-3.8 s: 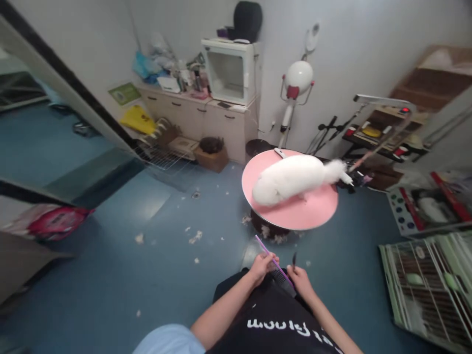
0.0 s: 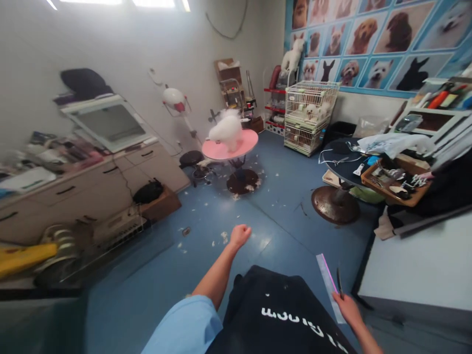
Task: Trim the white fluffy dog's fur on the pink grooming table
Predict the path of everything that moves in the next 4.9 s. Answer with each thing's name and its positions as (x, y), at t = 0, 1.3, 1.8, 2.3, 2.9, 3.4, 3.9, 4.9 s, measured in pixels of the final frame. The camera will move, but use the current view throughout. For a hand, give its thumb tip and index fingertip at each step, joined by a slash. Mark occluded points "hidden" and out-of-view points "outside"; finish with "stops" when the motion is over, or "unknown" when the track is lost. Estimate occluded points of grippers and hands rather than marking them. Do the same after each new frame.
steel grooming scissors: (339, 283) (240, 210) (214, 164) (203, 177) (203, 159) (207, 151) (216, 145) (192, 167)
purple grooming comb: (330, 286) (238, 206) (212, 162) (208, 174) (205, 156) (211, 149) (221, 142) (197, 166)
white remote control: (209, 139) (209, 139) (209, 139) (209, 139) (212, 140) (198, 143) (187, 147) (215, 137)
right hand: (332, 291)/(332, 301) (239, 209)/(238, 212) (211, 166)/(213, 169) (204, 175)/(205, 178) (202, 160)/(205, 161) (206, 152)/(207, 153) (210, 146)/(213, 147) (187, 167)/(189, 169)

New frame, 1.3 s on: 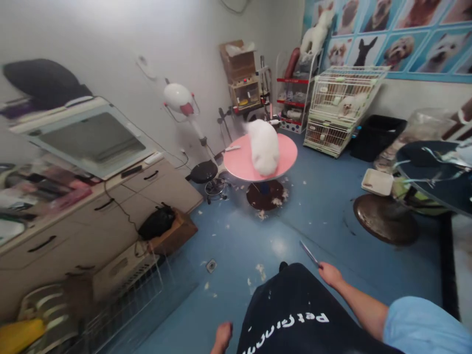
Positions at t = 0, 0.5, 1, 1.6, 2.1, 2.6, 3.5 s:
steel grooming scissors: (315, 261) (251, 185) (241, 207) (231, 176) (233, 165) (241, 155) (218, 189)
purple grooming comb: (309, 253) (247, 183) (244, 199) (231, 171) (237, 161) (247, 151) (225, 188)
white remote control: (232, 148) (232, 148) (232, 148) (235, 149) (216, 153) (203, 159) (238, 145)
right hand: (314, 259)/(312, 263) (249, 189)/(250, 191) (243, 204)/(243, 207) (231, 179)/(233, 179) (233, 167)/(234, 168) (234, 157)/(237, 158) (213, 191)/(215, 192)

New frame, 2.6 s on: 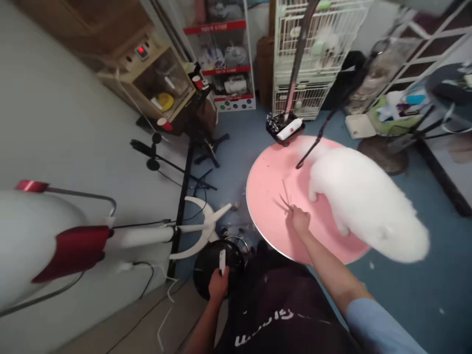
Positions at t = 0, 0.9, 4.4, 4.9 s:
steel grooming scissors: (285, 205) (322, 293) hidden (464, 301)
purple grooming comb: (287, 193) (327, 280) hidden (453, 298)
white remote control: (222, 262) (265, 193) hidden hidden
left hand: (226, 267)/(223, 271) (265, 199)/(257, 196) unknown
right hand: (282, 218)/(280, 213) (326, 308)/(321, 300) unknown

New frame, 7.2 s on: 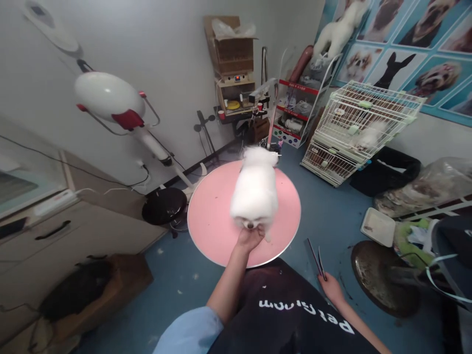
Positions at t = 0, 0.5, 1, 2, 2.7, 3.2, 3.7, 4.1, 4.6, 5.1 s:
steel grooming scissors: (321, 263) (300, 242) (271, 231) (284, 216) (231, 170) (236, 168) (242, 138) (270, 177) (303, 223) (310, 213)
purple grooming comb: (313, 258) (298, 225) (266, 209) (255, 198) (227, 177) (228, 176) (237, 158) hidden hidden hidden
white fluffy dog: (255, 191) (261, 191) (259, 189) (251, 187) (238, 194) (240, 196) (239, 197) (237, 197) (241, 195) (242, 195)
left hand: (256, 218)/(254, 220) (254, 218)/(251, 218) (256, 215)/(253, 215) (259, 204)/(256, 207) (257, 206)/(254, 210) (255, 208)/(253, 211) (254, 208)/(256, 213) (253, 209)/(255, 215) (254, 203)/(256, 212) (255, 207)/(255, 210)
right hand: (318, 273)/(318, 279) (297, 248)/(298, 249) (269, 231)/(271, 233) (281, 184)/(278, 187) (236, 168)/(245, 166) (240, 167)/(249, 166) (249, 165)/(261, 166) (261, 166)/(271, 166) (278, 225)/(286, 236) (301, 204)/(313, 214)

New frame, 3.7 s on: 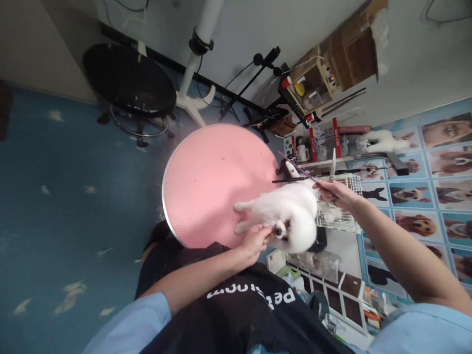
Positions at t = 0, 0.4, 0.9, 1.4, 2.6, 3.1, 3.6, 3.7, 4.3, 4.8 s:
steel grooming scissors: (333, 169) (311, 216) (288, 265) (301, 263) (333, 203) (307, 202) (295, 204) (296, 205) (296, 201) (299, 198)
left hand: (275, 227)/(271, 232) (275, 228)/(270, 234) (279, 224)/(274, 231) (276, 227)/(276, 232) (283, 211)/(287, 214) (282, 221)/(285, 225) (280, 222)/(285, 226) (280, 223)/(285, 226) stops
right hand: (310, 193)/(312, 200) (314, 201)/(315, 207) (265, 248)/(261, 259) (302, 252)/(300, 264) (336, 217)/(333, 215) (336, 210)/(332, 209) (324, 203)/(322, 207) (325, 203)/(321, 207) (324, 205)/(318, 208) (326, 202)/(320, 204)

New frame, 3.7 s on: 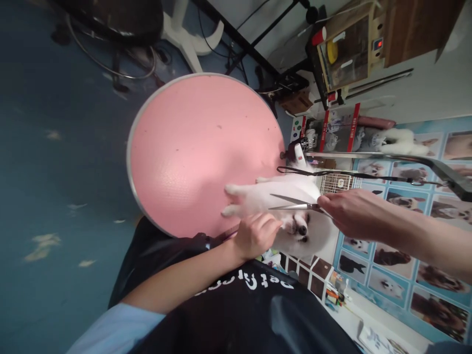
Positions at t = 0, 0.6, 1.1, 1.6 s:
steel grooming scissors: (301, 205) (301, 200) (304, 196) (292, 201)
right hand: (338, 212)/(332, 216) (336, 213)/(327, 214) (337, 208)/(329, 208) (332, 204)/(324, 209)

